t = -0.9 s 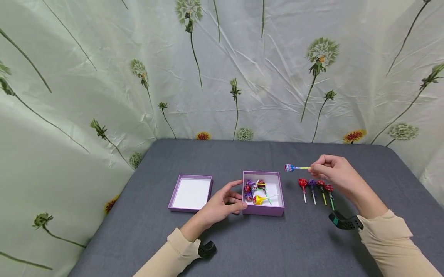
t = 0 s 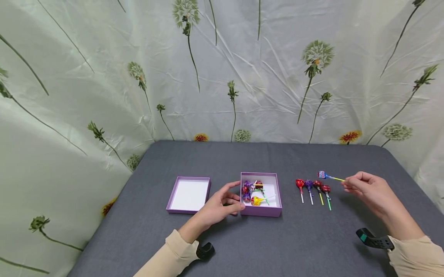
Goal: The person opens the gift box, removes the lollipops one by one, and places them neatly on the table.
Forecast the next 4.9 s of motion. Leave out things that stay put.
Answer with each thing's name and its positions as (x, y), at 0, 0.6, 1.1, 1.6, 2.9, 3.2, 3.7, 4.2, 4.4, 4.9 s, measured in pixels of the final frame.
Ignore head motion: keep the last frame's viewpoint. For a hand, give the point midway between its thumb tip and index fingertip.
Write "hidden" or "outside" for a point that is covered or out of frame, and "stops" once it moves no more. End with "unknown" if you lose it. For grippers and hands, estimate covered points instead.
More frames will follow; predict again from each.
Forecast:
blue lollipop with yellow stick: (327, 176) (338, 184) (338, 189) (337, 192) stops
right hand: (344, 184) (352, 193) (351, 202) (346, 209) (342, 204) (333, 195) (312, 183) (291, 179) (283, 178) (272, 180)

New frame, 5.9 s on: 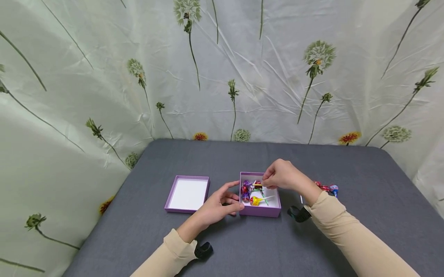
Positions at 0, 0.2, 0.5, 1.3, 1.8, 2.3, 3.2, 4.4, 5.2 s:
purple lollipop with yellow stick: (250, 183) (250, 183) (250, 183) (250, 183) (253, 183) (254, 181) (262, 178) (282, 182) (302, 193)
right hand: (261, 186) (259, 187) (259, 188) (259, 189) (261, 187) (263, 187) (272, 184) (294, 193) (314, 207)

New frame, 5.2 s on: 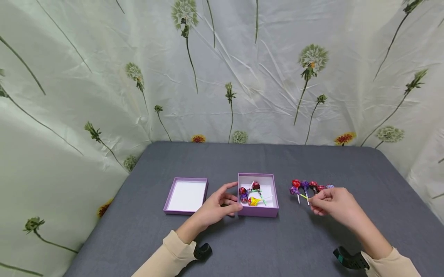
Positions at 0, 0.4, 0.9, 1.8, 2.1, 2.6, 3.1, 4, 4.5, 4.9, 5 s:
purple lollipop with yellow stick: (298, 193) (300, 202) (302, 210) (300, 214) stops
right hand: (310, 206) (311, 214) (313, 228) (306, 235) (306, 236) (306, 229) (295, 201) (264, 189) (262, 196) (267, 197) (267, 197)

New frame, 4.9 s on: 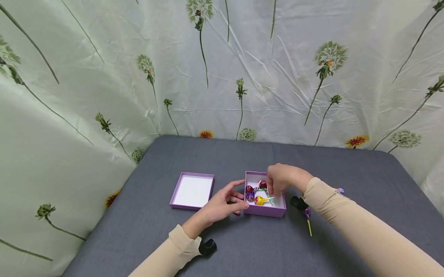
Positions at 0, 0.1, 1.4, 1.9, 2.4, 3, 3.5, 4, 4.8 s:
yellow lollipop with white stick: (264, 200) (264, 200) (265, 190) (272, 186) (293, 190) (308, 194) (321, 202) (325, 209) (327, 217)
right hand: (275, 197) (276, 197) (276, 190) (285, 190) (306, 197) (323, 204) (335, 213) (339, 220) (337, 232)

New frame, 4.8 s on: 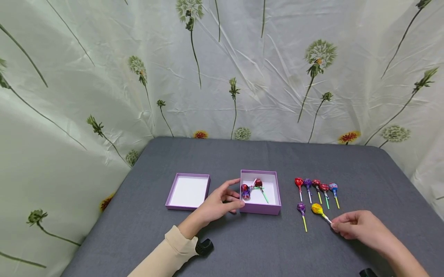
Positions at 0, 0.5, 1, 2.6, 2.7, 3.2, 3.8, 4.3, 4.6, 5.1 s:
yellow lollipop with white stick: (321, 212) (318, 214) (315, 213) (313, 213) (313, 213) (315, 213) (309, 219) stops
right hand: (331, 227) (322, 230) (318, 229) (315, 230) (315, 230) (316, 230) (319, 224) (317, 204) (307, 192) (286, 182)

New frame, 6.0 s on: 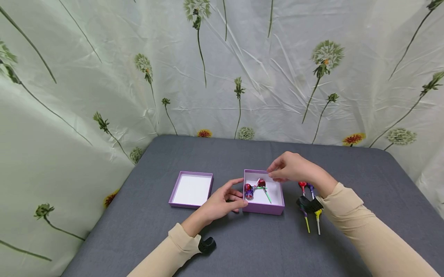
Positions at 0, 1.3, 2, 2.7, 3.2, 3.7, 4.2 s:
right hand: (267, 177) (258, 187) (257, 190) (263, 192) stops

